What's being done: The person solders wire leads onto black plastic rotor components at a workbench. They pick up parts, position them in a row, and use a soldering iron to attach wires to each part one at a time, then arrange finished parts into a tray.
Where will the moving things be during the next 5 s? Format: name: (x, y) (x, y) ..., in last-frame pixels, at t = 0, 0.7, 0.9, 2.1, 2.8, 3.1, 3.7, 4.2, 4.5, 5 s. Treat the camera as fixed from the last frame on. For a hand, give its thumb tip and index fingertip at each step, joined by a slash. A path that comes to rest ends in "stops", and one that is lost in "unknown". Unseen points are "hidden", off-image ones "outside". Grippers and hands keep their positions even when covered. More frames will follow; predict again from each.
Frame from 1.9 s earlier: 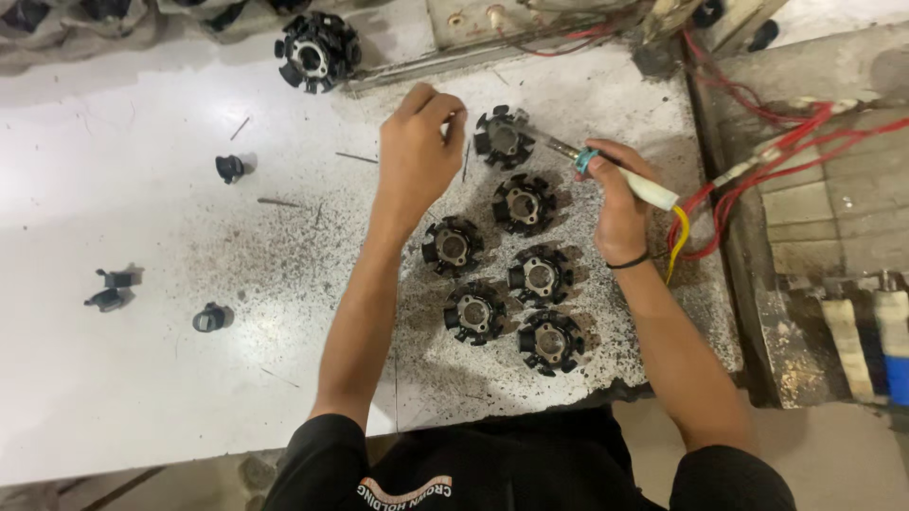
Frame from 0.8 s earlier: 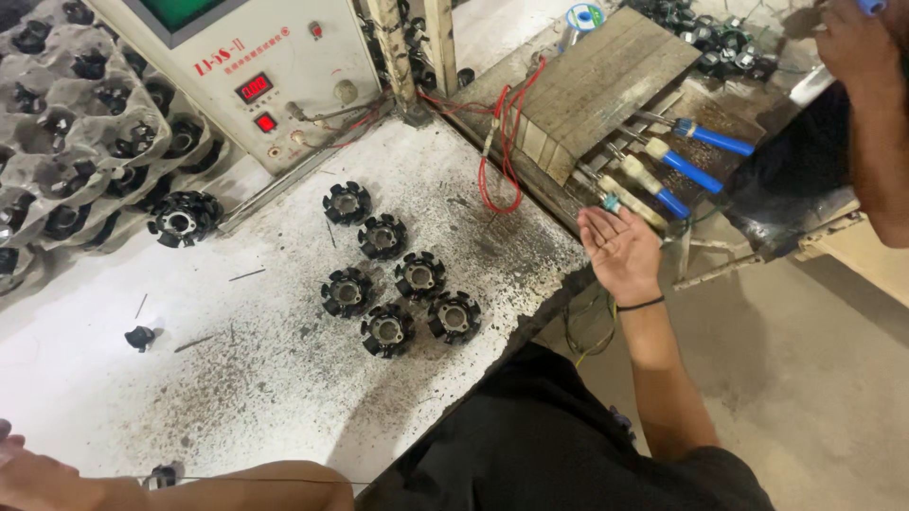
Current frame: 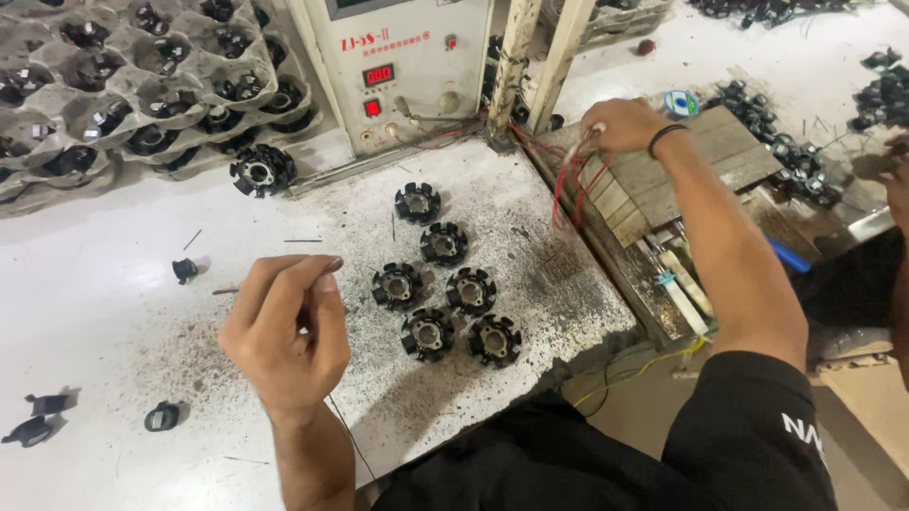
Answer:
length of solder wire: (345, 426) (388, 418) (584, 236) hidden hidden hidden hidden hidden hidden hidden
test probes with red leads: (587, 146) (656, 75) (643, 138) (566, 285) (529, 337) (529, 335) (512, 278) (505, 243) (475, 233) (445, 188)
left hand: (319, 272)/(326, 261) (436, 256)/(446, 249) (559, 249)/(572, 245) (590, 447)/(595, 443) (577, 442)/(578, 433) (574, 444)/(576, 436) (578, 449)/(584, 440) (583, 442)/(592, 437) (584, 438)/(590, 431) (599, 435)/(623, 420)
right hand: (579, 146)/(583, 143) (665, 64)/(663, 54) (673, 118)/(653, 108) (545, 298)/(542, 289) (509, 332)/(512, 325) (509, 330)/(513, 324) (491, 283)/(493, 276) (481, 252)/(483, 247) (453, 232)/(457, 226) (420, 186)/(425, 183)

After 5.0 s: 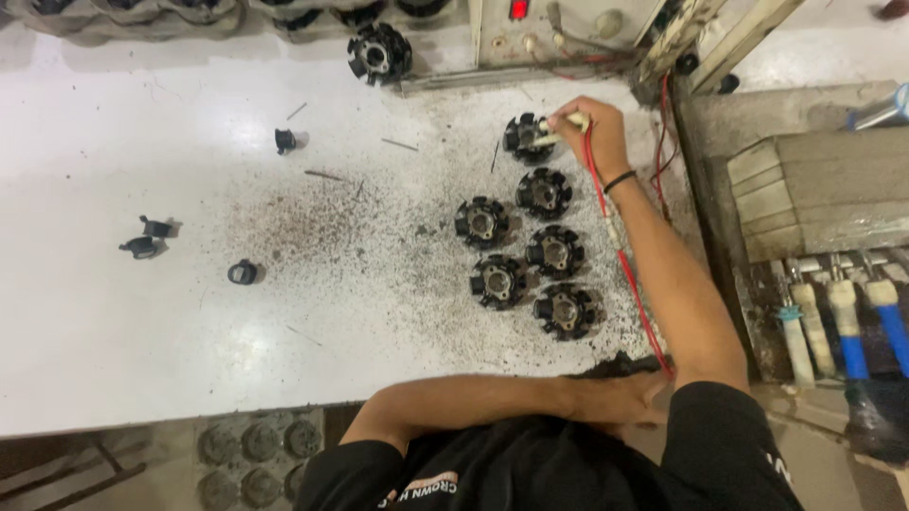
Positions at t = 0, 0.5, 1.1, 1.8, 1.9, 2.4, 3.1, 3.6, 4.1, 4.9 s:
length of solder wire: hidden hidden hidden hidden hidden hidden (673, 397) (630, 309) (360, 289) (330, 290)
test probes with red leads: (572, 125) (571, 124) (528, 200) (550, 272) (541, 273) (641, 239) outside (774, 72) stops
left hand: (636, 434)/(669, 430) (656, 431)/(690, 408) (645, 435)/(652, 429) (648, 423)/(683, 407) (640, 425)/(671, 411) (628, 430)/(655, 421) (637, 402)/(653, 399) (627, 317)/(626, 289) (305, 359)/(300, 359) (275, 367)/(281, 360)
right hand: (544, 115)/(550, 112) (542, 112)/(548, 112) (500, 200)/(503, 196) (521, 272)/(524, 265) (516, 271)/(518, 265) (652, 244)/(635, 233) outside (656, 286)/(642, 271) (425, 219)/(420, 212) (470, 218)/(467, 171)

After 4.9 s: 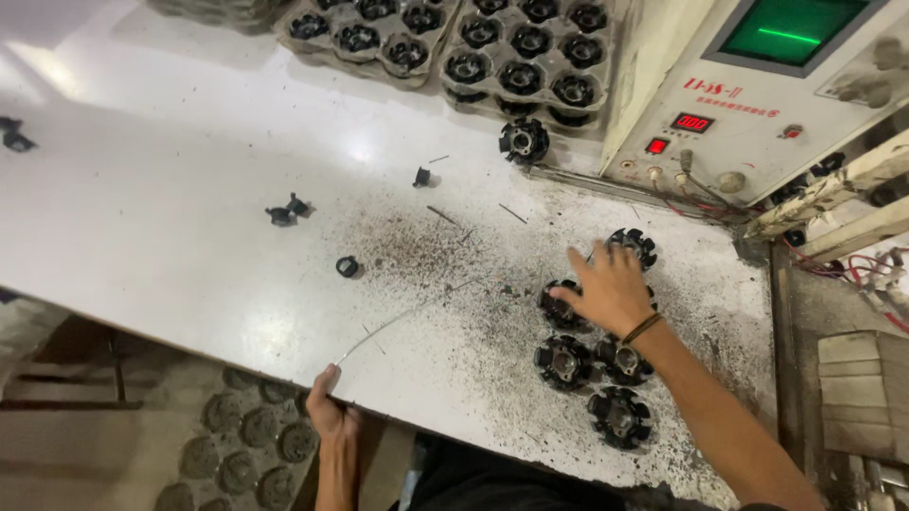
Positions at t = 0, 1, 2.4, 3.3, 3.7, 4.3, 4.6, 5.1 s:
length of solder wire: (405, 314) (389, 323) (389, 323) hidden hidden hidden hidden hidden
black round rotor: (633, 248) (633, 248) (633, 248) (633, 248) (633, 248) (620, 249) (640, 252) (642, 294)
black round rotor: (564, 304) (553, 344) (540, 331) (624, 283) (547, 252) (515, 223) stops
black round rotor: (564, 362) (551, 353) (541, 340) (625, 293) (549, 266) (566, 267) stops
clear plastic tray: (249, 447) (248, 429) (240, 438) (340, 407) (380, 350) (381, 345) (398, 340) (406, 333)
left hand: (328, 362)/(333, 358) (353, 400)/(328, 411) (201, 459)/(190, 462) (570, 372)/(573, 351) (531, 308)/(536, 289) (460, 260)/(459, 218) (475, 247)/(472, 207) (478, 246)/(477, 205)
right hand: (553, 301)/(564, 260) (530, 361)/(549, 316) (520, 360)/(528, 295) (598, 311)/(617, 246) (533, 279)/(540, 224) (589, 254)/(605, 224) (615, 272)/(642, 251) (611, 327)/(640, 318)

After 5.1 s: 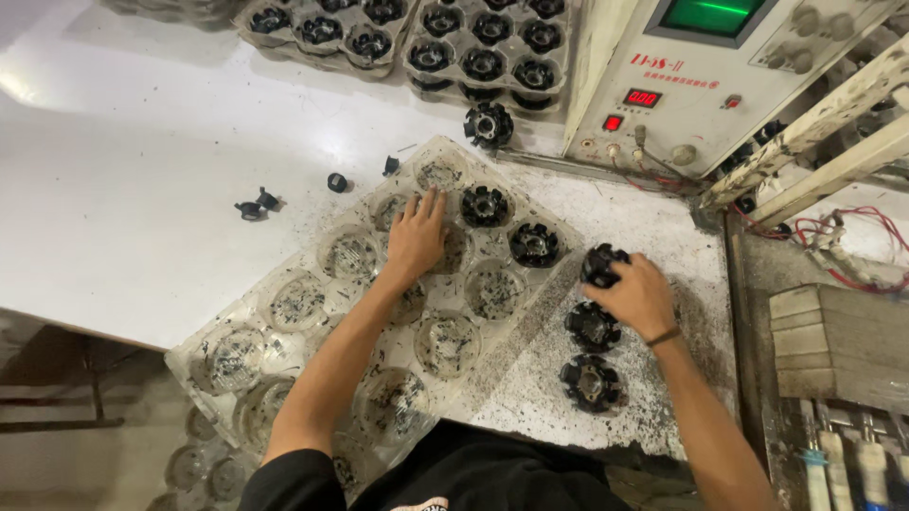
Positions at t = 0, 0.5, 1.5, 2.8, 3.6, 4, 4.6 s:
black round rotor: (605, 265) (615, 280) (458, 258) (439, 236) stops
black round rotor: (604, 280) (619, 290) (492, 286) stops
black round rotor: (592, 325) (523, 287) (397, 218) (400, 205) stops
black round rotor: (487, 125) (487, 125) (487, 125) (478, 120) (391, 204) (379, 273) (449, 335)
black round rotor: hidden hidden hidden hidden (393, 211) (378, 280) (395, 287)
black round rotor: hidden hidden hidden hidden (393, 217) (346, 237) hidden
left hand: (446, 229)/(444, 189) (563, 386)/(598, 354) (406, 217)/(398, 186) (409, 229)/(399, 195) (309, 176)/(326, 165) (333, 181)/(338, 168) (384, 225)/(385, 197)
right hand: (578, 298)/(605, 288) (586, 311)/(615, 283) (463, 303)/(472, 268) (463, 143)/(473, 118) (397, 238)/(387, 207) (378, 306)/(377, 273) (454, 375)/(459, 334)

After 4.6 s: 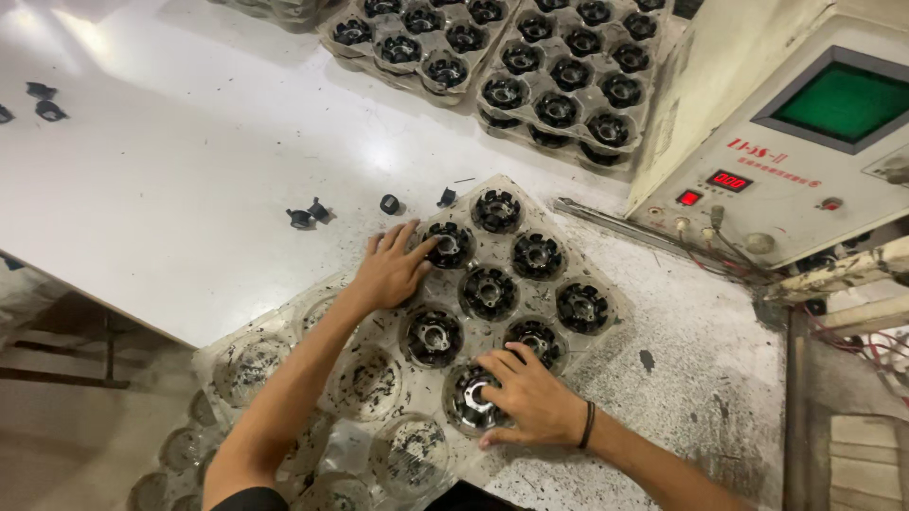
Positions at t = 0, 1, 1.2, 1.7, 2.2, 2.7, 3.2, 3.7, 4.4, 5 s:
black round rotor: (487, 292) (493, 306) (501, 299) (518, 27) (519, 30) (518, 28) hidden hidden hidden hidden
black round rotor: (534, 343) (530, 359) (547, 358) (536, 81) (521, 78) (516, 71) hidden hidden hidden hidden
black round rotor: (537, 255) (549, 257) (561, 244) (586, 0) (569, 41) (569, 37) hidden hidden hidden hidden
black round rotor: (447, 244) (457, 253) (455, 252) outside (514, 1) (515, 1) hidden hidden hidden hidden
black round rotor: (582, 307) (590, 310) (617, 301) (608, 58) (573, 84) (571, 80) hidden hidden hidden hidden
black round rotor: (497, 212) (514, 210) (511, 201) outside (559, 9) (560, 6) hidden hidden hidden hidden
black round rotor: (479, 396) (466, 411) (477, 422) (469, 95) (470, 70) (465, 64) hidden hidden hidden hidden
black round rotor: (432, 336) (427, 342) (424, 347) (455, 38) (468, 31) (466, 26) hidden hidden hidden hidden
black round rotor: hidden (398, 280) (392, 279) outside outside outside hidden hidden hidden hidden
clear plastic tray: (412, 352) (397, 359) (380, 354) (437, 15) (465, 19) (465, 19) (470, 39) stops
left hand: (429, 264)/(434, 235) (210, 432)/(207, 380) (146, 368)/(159, 333) outside (390, 17)/outside (482, 104)/(474, 102) (352, 178)/(322, 147) (372, 182)/(355, 162) (449, 246)/(427, 205) (614, 417)/(637, 360)
right hand: (480, 447)/(490, 398) (572, 275)/(587, 237) (595, 255)/(610, 211) (597, 4)/outside (572, 65)/(588, 53) (494, 61)/(537, 54) (463, 222)/(472, 176) (377, 238)/(365, 198) (593, 318)/(600, 298) (614, 397)/(619, 371)

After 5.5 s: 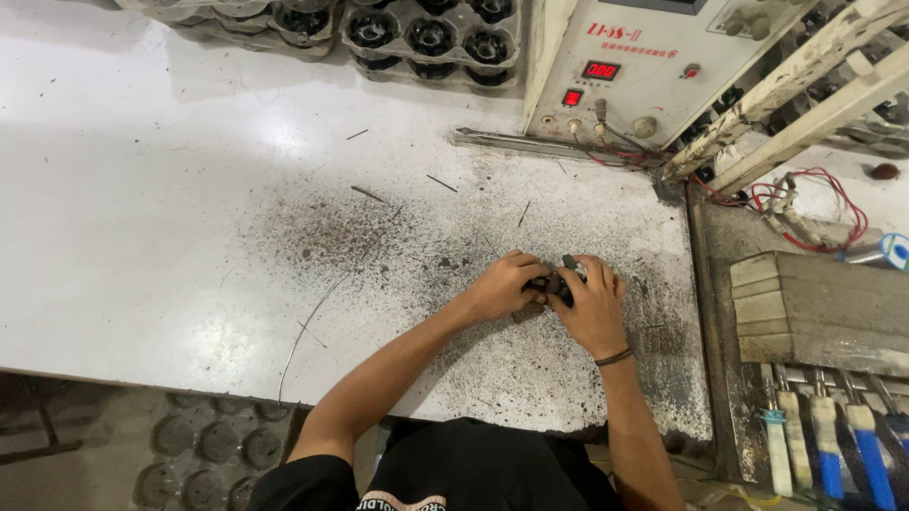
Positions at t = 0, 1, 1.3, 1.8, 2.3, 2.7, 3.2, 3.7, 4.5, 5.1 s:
left hand: (537, 299)/(548, 272) (526, 257)/(534, 238) (535, 255)/(545, 235) (520, 277)/(529, 252) (525, 284)/(535, 260) (519, 292)/(533, 260) (514, 279)/(531, 251) (515, 281)/(530, 258) (519, 301)/(535, 255) (519, 295)/(538, 254)
right hand: (548, 300)/(561, 273) (552, 267)/(566, 237) (541, 275)/(554, 249) (527, 305)/(537, 294) (538, 293)/(551, 287) (560, 300)/(571, 276) (534, 309)/(532, 292) (524, 304)/(525, 293) (549, 323)/(560, 305) (545, 331)/(545, 308)

